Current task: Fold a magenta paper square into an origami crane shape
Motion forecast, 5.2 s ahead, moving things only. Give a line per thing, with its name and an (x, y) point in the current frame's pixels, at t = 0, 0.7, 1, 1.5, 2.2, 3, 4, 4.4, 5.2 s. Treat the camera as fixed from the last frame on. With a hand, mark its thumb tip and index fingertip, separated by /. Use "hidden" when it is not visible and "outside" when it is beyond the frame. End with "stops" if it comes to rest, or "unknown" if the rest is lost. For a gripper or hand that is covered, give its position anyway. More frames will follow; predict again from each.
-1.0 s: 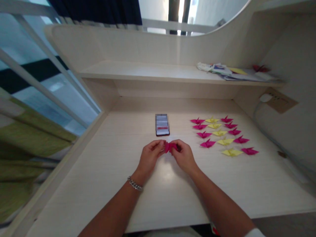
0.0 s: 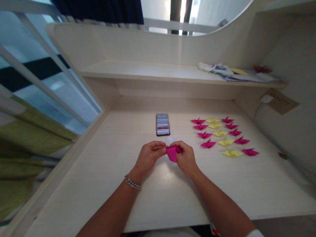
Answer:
partly folded magenta origami paper: (172, 153) (172, 153) (171, 154) (168, 144) (169, 146) (169, 148) (169, 150) stops
left hand: (166, 150)/(165, 145) (166, 152)/(163, 146) (166, 151)/(164, 147) (163, 145)/(159, 142) (169, 150)/(166, 144) (170, 149)/(168, 143) (169, 147)/(168, 143) (169, 148)/(168, 144) (167, 145)/(168, 145)
right hand: (172, 152)/(170, 148) (171, 152)/(170, 147) (170, 152)/(171, 147) (178, 139)/(175, 140) (172, 146)/(175, 137) (172, 145)/(171, 142) (171, 146)/(169, 142) stops

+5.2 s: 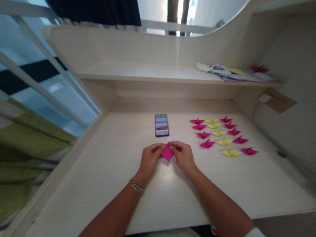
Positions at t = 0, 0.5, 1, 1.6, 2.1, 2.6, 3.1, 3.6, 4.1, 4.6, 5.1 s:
partly folded magenta origami paper: (167, 153) (167, 154) (167, 155) (169, 152) (169, 153) (169, 150) (171, 149) (170, 150) (170, 150) (170, 149) (164, 142)
left hand: (166, 146)/(167, 145) (167, 147)/(167, 145) (166, 147)/(168, 147) (170, 151)/(169, 146) (170, 152)/(169, 146) (172, 153)/(169, 147) (170, 150)/(168, 145) (172, 155)/(172, 151) (173, 157)/(172, 152) (174, 158)/(170, 149) (169, 149)/(162, 141)
right hand: (170, 147)/(167, 145) (170, 148)/(166, 145) (168, 149)/(166, 147) (171, 146)/(170, 144) (170, 146)/(169, 144) (172, 144)/(172, 142) (174, 142)/(173, 140) (172, 144)/(172, 142) (172, 143)/(172, 141) (173, 143)/(172, 141) (166, 148)/(166, 151)

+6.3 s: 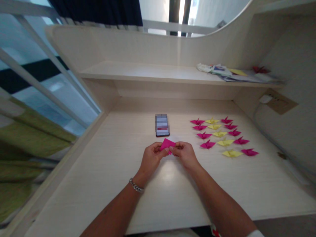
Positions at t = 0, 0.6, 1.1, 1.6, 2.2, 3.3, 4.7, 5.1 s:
partly folded magenta origami paper: (168, 145) (166, 151) (167, 152) (167, 153) (167, 152) (168, 156) (166, 149) (168, 156)
left hand: (170, 150)/(169, 146) (166, 146)/(165, 147) (167, 148)/(166, 143) (167, 149)/(166, 147) (166, 147)/(164, 145) (168, 152)/(167, 148) (161, 145)/(161, 141) (166, 154)/(167, 151)
right hand: (169, 148)/(171, 149) (168, 149)/(171, 152) (170, 149)/(169, 146) (170, 148)/(169, 146) (171, 144)/(170, 141) (169, 149)/(170, 150) (170, 150)/(171, 152) (168, 153)/(169, 153)

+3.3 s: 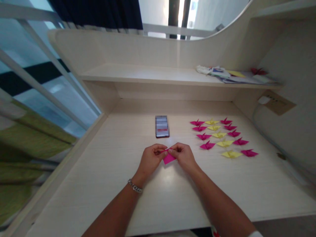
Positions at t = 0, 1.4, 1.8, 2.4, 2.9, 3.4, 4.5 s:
partly folded magenta origami paper: (168, 157) (166, 150) (168, 157) (167, 159) (165, 158) (165, 159) (167, 158)
left hand: (168, 153)/(167, 149) (161, 146)/(161, 142) (166, 155)/(167, 152) (165, 155)/(166, 153) (162, 154)/(165, 152) (161, 156)/(164, 154) (163, 153)/(166, 150)
right hand: (169, 150)/(170, 152) (170, 151)/(171, 153) (168, 154)/(169, 154) (168, 156)/(166, 152) (168, 156)/(166, 151) (168, 159)/(166, 154) (169, 155)/(168, 154)

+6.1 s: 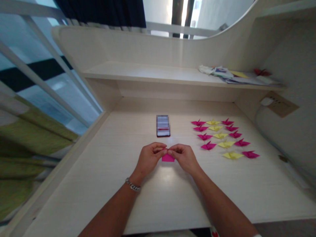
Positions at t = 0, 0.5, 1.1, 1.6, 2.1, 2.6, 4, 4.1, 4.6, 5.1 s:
left hand: (168, 151)/(166, 147) (168, 152)/(167, 146) (167, 151)/(166, 147) (167, 150)/(167, 146) (166, 151)/(166, 147) (165, 149)/(166, 144) (167, 152)/(165, 146) (167, 152)/(165, 146) (164, 148)/(164, 145) (167, 153)/(168, 156)

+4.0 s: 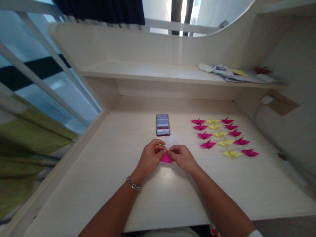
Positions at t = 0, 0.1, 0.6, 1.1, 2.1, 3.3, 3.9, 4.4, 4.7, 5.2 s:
partly folded magenta origami paper: (166, 157) (167, 158) (167, 155) (167, 159) (167, 154) (169, 158) (169, 162) (165, 145) (167, 149) (168, 154)
left hand: (167, 151)/(165, 145) (167, 151)/(164, 144) (163, 146)/(164, 144) (166, 152)/(167, 155) (164, 151)/(165, 152) (167, 153)/(169, 155) (165, 157)/(167, 159) (172, 151)/(170, 149) (169, 152)/(168, 150) (168, 154)/(170, 152)
right hand: (168, 153)/(168, 157) (169, 153)/(168, 156) (170, 153)/(169, 155) (170, 154)/(168, 156) (171, 150)/(170, 153) (173, 154)/(170, 155) (170, 159)/(169, 160) (171, 144)/(170, 145) (171, 148)/(171, 145) (172, 154)/(172, 151)

